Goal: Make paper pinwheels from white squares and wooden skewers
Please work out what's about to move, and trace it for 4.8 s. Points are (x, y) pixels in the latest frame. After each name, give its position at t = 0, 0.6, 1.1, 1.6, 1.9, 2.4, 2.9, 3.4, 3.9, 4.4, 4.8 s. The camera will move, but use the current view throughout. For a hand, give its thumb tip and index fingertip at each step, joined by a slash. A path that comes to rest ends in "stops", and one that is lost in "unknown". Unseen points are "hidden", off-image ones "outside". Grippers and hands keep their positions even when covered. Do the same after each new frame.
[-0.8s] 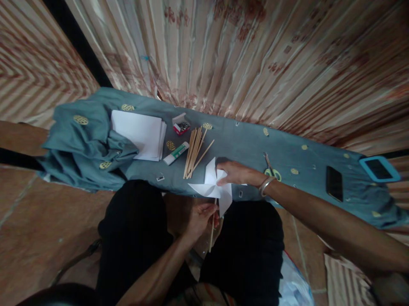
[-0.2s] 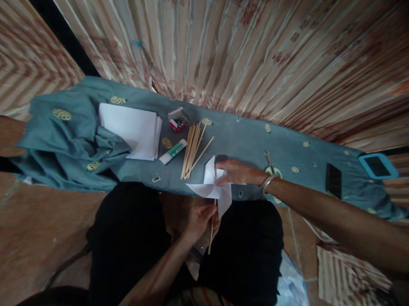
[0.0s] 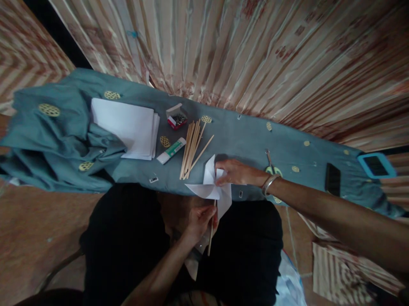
white paper pinwheel on a wooden skewer: (215, 187) (214, 186) (214, 186) (216, 184) (222, 179) (244, 132) (244, 127) (249, 127) (250, 132) stops
left hand: (220, 205)/(217, 222) (220, 204)/(217, 222) (220, 209)/(218, 217) (224, 222)/(218, 216) (227, 219)/(221, 211) (250, 177)/(239, 169) (243, 168)/(237, 163) (238, 175)/(234, 164) (235, 176)/(233, 165) (234, 174)/(232, 164) (238, 175)/(234, 166)
right hand: (218, 185)/(214, 180) (217, 184)/(216, 179) (217, 184)/(215, 178) (215, 182)/(217, 177) (231, 164)/(228, 159) (273, 162)/(266, 157) (227, 180)/(226, 181) (225, 180)/(223, 183) (257, 163)/(251, 163) (251, 161)/(247, 167) (244, 163)/(241, 169)

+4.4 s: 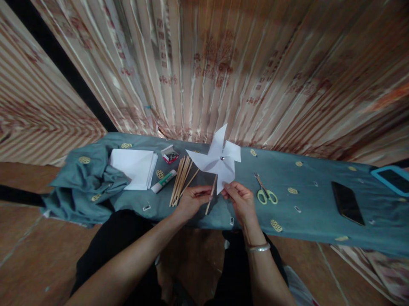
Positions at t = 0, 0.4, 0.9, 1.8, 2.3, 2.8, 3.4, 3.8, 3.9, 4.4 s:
white paper pinwheel on a wooden skewer: (222, 161) (221, 160) (220, 160) (228, 166) (227, 166) (227, 166) (229, 168) (225, 165) (228, 167) (231, 171)
left hand: (215, 198)/(214, 189) (217, 199)/(216, 190) (214, 198)/(213, 190) (217, 204)/(216, 193) (216, 202)/(216, 192) (217, 203)/(216, 193) (219, 205)/(219, 196) (218, 204)/(215, 193) (219, 207)/(216, 195) (220, 211)/(219, 198)
right hand: (223, 184)/(225, 190) (217, 186)/(219, 193) (244, 183)/(241, 187) (243, 184)/(244, 182) (235, 189)/(234, 189) (228, 191)/(227, 192) (221, 192)/(220, 192) (252, 184)/(249, 186) (261, 182)/(259, 183) (254, 182)/(254, 180)

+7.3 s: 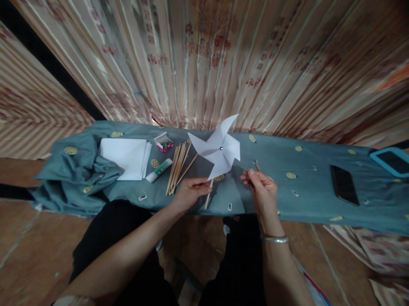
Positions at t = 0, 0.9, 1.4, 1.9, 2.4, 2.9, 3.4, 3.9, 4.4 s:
white paper pinwheel on a wooden skewer: (220, 150) (226, 155) (223, 152) (220, 152) (220, 152) (222, 152) (213, 145) (207, 138) (262, 140)
left hand: (215, 191)/(212, 181) (217, 195)/(215, 184) (217, 192)/(214, 183) (216, 191)/(213, 181) (215, 191)/(213, 181) (217, 192)/(215, 182) (215, 186)/(213, 179) (210, 181)/(207, 173) (212, 185)/(210, 171)
right hand: (249, 170)/(244, 174) (247, 170)/(247, 170) (239, 174)/(237, 175) (230, 176)/(229, 179) (223, 178)/(222, 181) (218, 178)/(217, 185) (211, 189)/(211, 192) (202, 188)/(204, 191) (258, 177)/(259, 181)

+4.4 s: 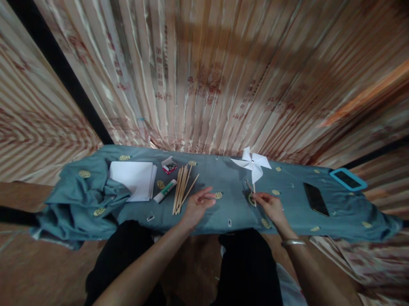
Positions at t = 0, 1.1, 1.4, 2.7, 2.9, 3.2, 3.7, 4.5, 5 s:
white paper pinwheel on a wooden skewer: (252, 164) (272, 165) (271, 165) (270, 169) stops
left hand: (218, 202)/(214, 190) (218, 205)/(214, 194) (218, 205)/(215, 194) (216, 212)/(214, 205) (213, 213)/(212, 208) (203, 211)/(204, 207) (174, 200)/(177, 201) (139, 205)/(149, 192) (141, 202)/(147, 201)
right hand: (252, 194)/(253, 198) (278, 187)/(280, 189) (277, 186)/(280, 189) (253, 211)/(252, 205) (228, 202)/(226, 198) (203, 194)/(199, 191) stops

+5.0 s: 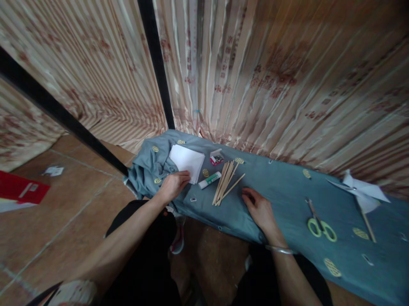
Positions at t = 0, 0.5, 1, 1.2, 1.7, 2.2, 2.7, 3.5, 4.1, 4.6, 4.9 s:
white square paper sheet: (187, 162) (187, 162) (187, 162) (187, 161) (186, 151) (225, 165) (251, 191) (262, 199) (258, 197) stops
left hand: (188, 181)/(192, 182) (186, 174)/(188, 174) (186, 172)/(187, 177) (185, 174)/(188, 173) (189, 163)/(187, 162) (230, 183)/(231, 184) (256, 222)/(259, 221) (257, 209)/(260, 212) (253, 226)/(262, 214) (249, 236)/(255, 214) (249, 236)/(255, 214)
right hand: (245, 195)/(241, 190) (244, 195)/(241, 190) (245, 195)/(241, 190) (245, 195)/(241, 190) (245, 194)/(241, 190) (249, 188)/(243, 186) (271, 195)/(270, 192) (275, 216)/(272, 208) (266, 195)/(262, 192) (265, 196)/(262, 192) unknown

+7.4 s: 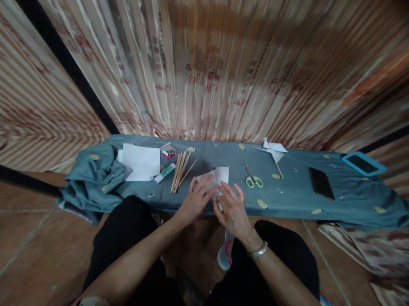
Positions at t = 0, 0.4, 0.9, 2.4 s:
white square paper sheet: (214, 179) (218, 188) (212, 189) (213, 188)
left hand: (207, 197)/(217, 187) (209, 196)/(212, 196) (202, 199)/(205, 198) (213, 211)/(216, 193)
right hand: (217, 201)/(214, 202) (231, 204)/(221, 193) (226, 201)/(222, 198) (225, 191)/(225, 186)

